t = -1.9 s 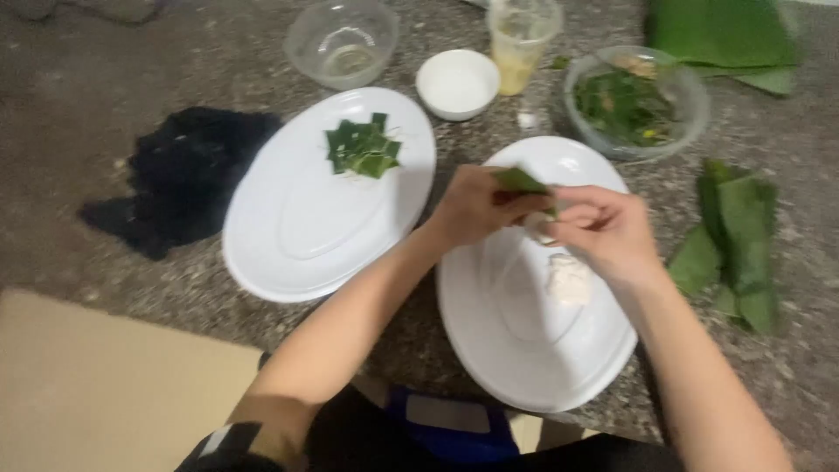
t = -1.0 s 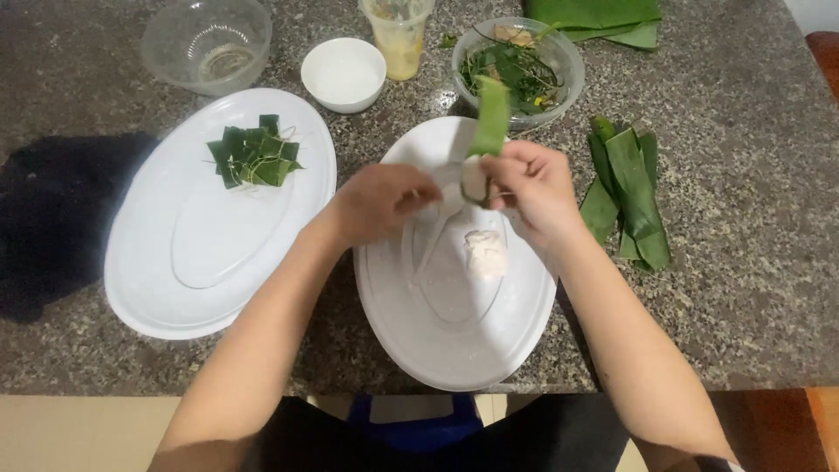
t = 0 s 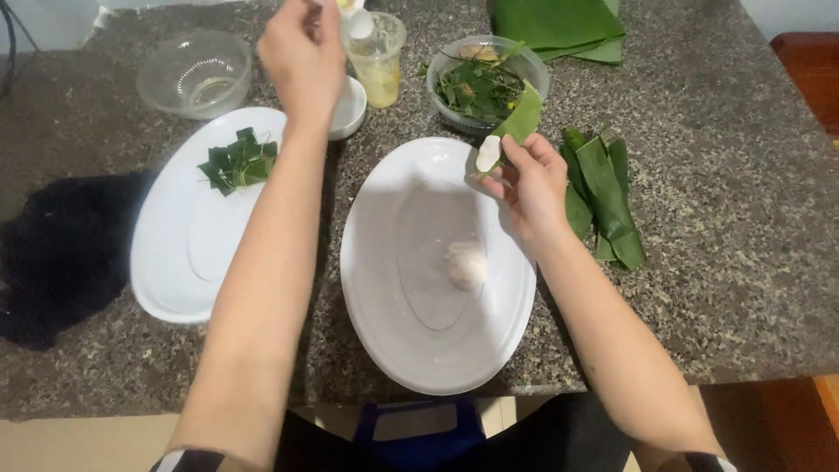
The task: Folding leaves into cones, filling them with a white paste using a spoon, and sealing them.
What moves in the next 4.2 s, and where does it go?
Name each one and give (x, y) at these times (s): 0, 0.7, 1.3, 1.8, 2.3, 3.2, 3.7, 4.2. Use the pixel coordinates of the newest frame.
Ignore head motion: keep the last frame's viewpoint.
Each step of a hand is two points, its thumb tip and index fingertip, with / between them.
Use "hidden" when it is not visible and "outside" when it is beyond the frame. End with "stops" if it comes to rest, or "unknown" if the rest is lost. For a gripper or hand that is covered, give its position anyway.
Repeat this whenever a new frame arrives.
banana leaf strip with white paste: (506, 135) (506, 133) (503, 135) (502, 138) (490, 150) (456, 172) stops
white plastic spoon: (343, 18) (388, 69) (396, 70) (391, 74) (375, 59) (387, 172) (380, 169) (386, 178)
left hand: outside/(336, 11) (384, 63)/(390, 78) (396, 52)/(382, 82) (381, 28)/(384, 62) (354, 18)/(344, 46) (368, 159)/(363, 162) (357, 156)/(350, 157) (367, 163)/(360, 166)
right hand: (503, 139)/(515, 154) (503, 136)/(515, 156) (500, 139)/(514, 158) (500, 139)/(514, 160) (486, 153)/(493, 155) (451, 164)/(448, 163) (463, 165)/(455, 166) (460, 167)/(454, 166)

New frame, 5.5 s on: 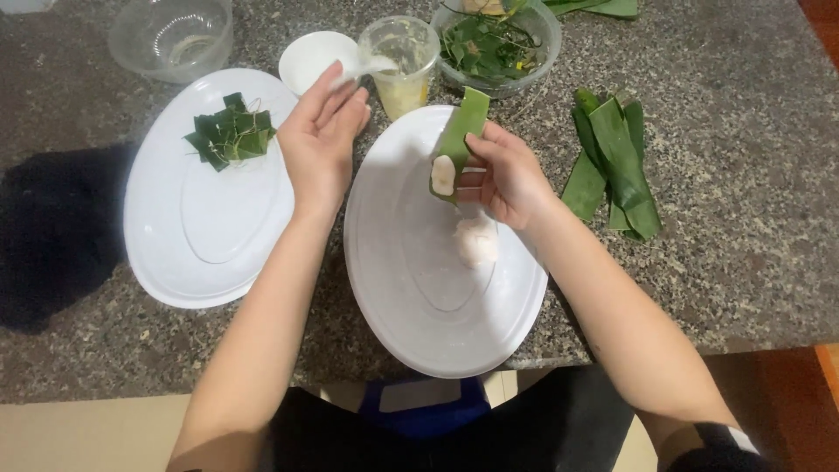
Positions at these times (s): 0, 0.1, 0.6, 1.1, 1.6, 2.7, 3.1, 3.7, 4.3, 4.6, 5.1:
banana leaf strip with white paste: (455, 148) (456, 145) (454, 147) (450, 155) (448, 159) (442, 149) (442, 152) (434, 163) (434, 161) (437, 165) (431, 178)
white plastic spoon: (359, 71) (425, 53) stops
left hand: (359, 101)/(340, 70) (346, 107)/(321, 67) (428, 176)/(437, 144) (433, 181)/(435, 163) (436, 180)/(434, 177) (427, 166)/(414, 173) (432, 167)/(408, 162) (424, 169)/(421, 160) (428, 172)/(423, 147) (422, 162)/(430, 147) (410, 156)/(422, 159)
right hand: (469, 137)/(454, 130) (470, 136)/(455, 129) (463, 138)/(444, 133) (459, 148)/(437, 145) (458, 148)/(438, 144) (445, 158)/(430, 144) (439, 169)/(428, 152) (430, 188)/(430, 149) (427, 201)/(431, 134) (431, 192)/(433, 139) (450, 162)/(436, 127)

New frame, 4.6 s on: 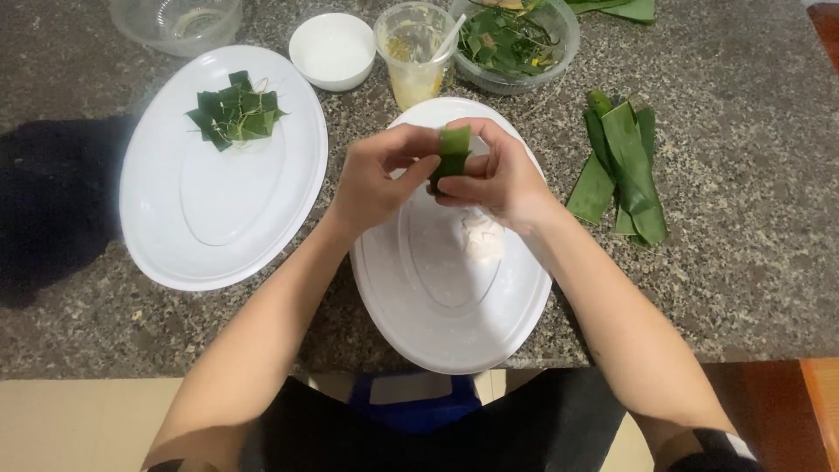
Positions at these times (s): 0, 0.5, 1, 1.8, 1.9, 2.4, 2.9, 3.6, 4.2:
left hand: (437, 155)/(446, 139) (425, 147)/(438, 151) (444, 163)/(441, 156) (435, 152)/(432, 148) (435, 153)/(432, 148) (438, 147)/(431, 148) (440, 154)/(434, 146) (432, 144)/(404, 150) (426, 145)/(425, 150)
right hand: (442, 185)/(447, 132) (464, 156)/(451, 119) (449, 179)/(448, 129) (445, 180)/(449, 126) (446, 180)/(450, 126) (443, 168)/(442, 148) (442, 175)/(443, 147) (441, 175)/(437, 157) (442, 169)/(440, 155)

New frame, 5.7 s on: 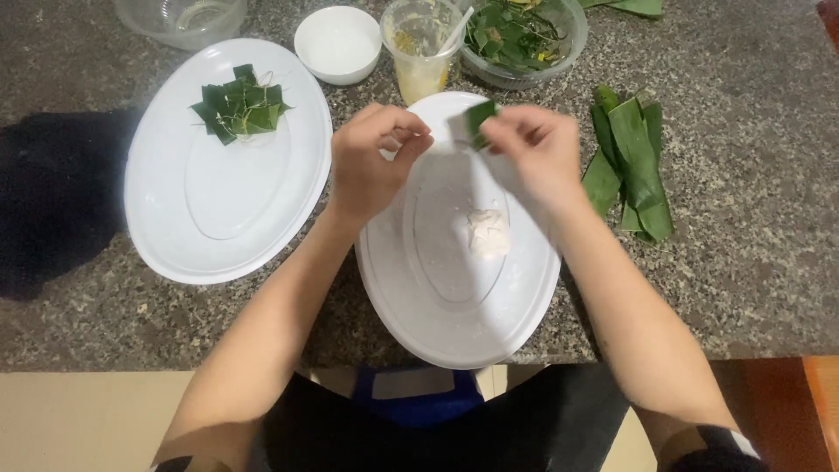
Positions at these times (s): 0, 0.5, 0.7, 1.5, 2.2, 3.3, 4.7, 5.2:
banana leaf strip with white paste: (481, 123) (560, 88) (561, 83) (466, 170) (567, 56) (677, 54) (441, 142) (453, 119)
thin tying string: hidden (535, 115) (533, 104) (482, 158) (424, 149) (422, 171) (442, 127) (444, 133)
left hand: (431, 134)/(425, 133) (424, 138)/(426, 121) (411, 135)/(427, 131) (448, 167)/(466, 145) (413, 122)/(410, 119) (403, 125)/(406, 138) (427, 144)/(432, 139) (417, 134)/(413, 146)
right hand: (474, 125)/(481, 119) (559, 88)/(572, 95) (564, 83)/(573, 94) (469, 169)/(487, 176) (568, 60)/(565, 75) (672, 56)/(656, 63) (446, 144)/(449, 141) (457, 116)/(460, 115)

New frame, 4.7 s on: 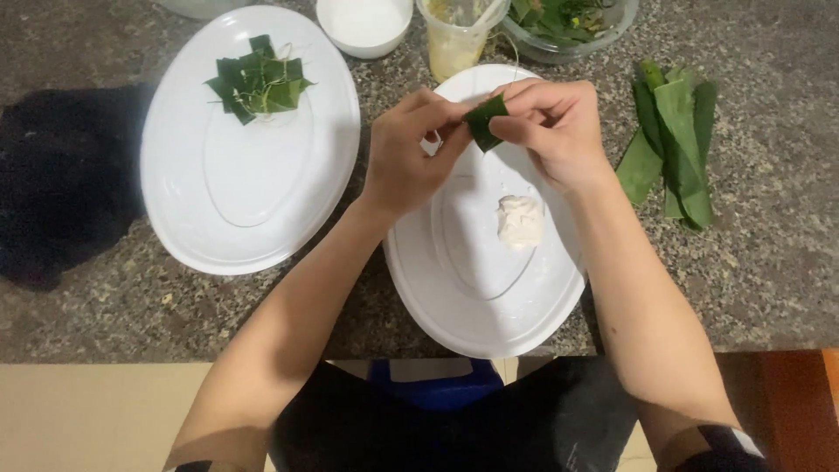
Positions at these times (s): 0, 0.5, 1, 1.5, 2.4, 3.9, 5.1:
banana leaf strip with white paste: (486, 122) (497, 96) (493, 97) (489, 98) (460, 159) (493, 95) (472, 130)
thin tying string: (486, 105) (487, 112) (493, 116) (492, 121) (459, 132) (489, 109) (465, 110)
left hand: (472, 124)/(477, 119) (463, 113)/(457, 127) (467, 124)/(468, 127) (467, 129)/(473, 135) (444, 93)/(446, 99) (465, 118)/(459, 132) (460, 107)/(435, 111)
right hand: (491, 124)/(494, 121) (502, 93)/(504, 92) (496, 95)/(504, 85) (494, 97)/(498, 88) (462, 158)/(461, 149) (495, 93)/(508, 87) (492, 112)/(469, 111)

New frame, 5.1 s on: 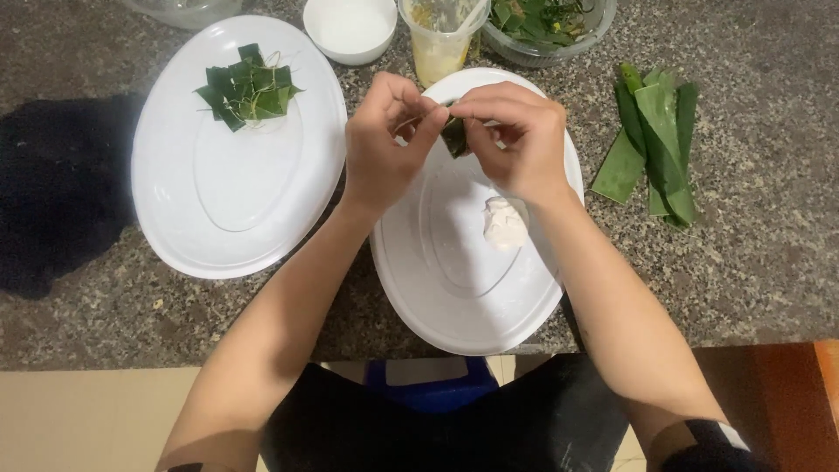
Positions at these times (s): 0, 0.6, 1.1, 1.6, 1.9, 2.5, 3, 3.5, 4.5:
banana leaf strip with white paste: (455, 132) (455, 131) (460, 138) (458, 142) (457, 139) (461, 143) (463, 154) stops
thin tying string: (447, 113) (449, 109) (456, 112) (456, 118) (445, 120) (458, 116) (465, 136) (464, 125) (473, 118)
left hand: (442, 110)/(418, 115) (441, 109)/(434, 106) (445, 116)/(455, 112) (452, 119)/(445, 130) (434, 105)/(433, 117) (452, 125)/(449, 121) (457, 141)/(463, 108) (458, 129)/(453, 115) (464, 135)/(458, 109)
right hand: (474, 115)/(451, 114) (457, 111)/(480, 78) (448, 124)/(458, 117) (445, 123)/(457, 119) (443, 129)/(462, 125) (448, 126)/(469, 123) (454, 145)/(479, 141) (450, 142)/(462, 143) (452, 143)/(464, 141)

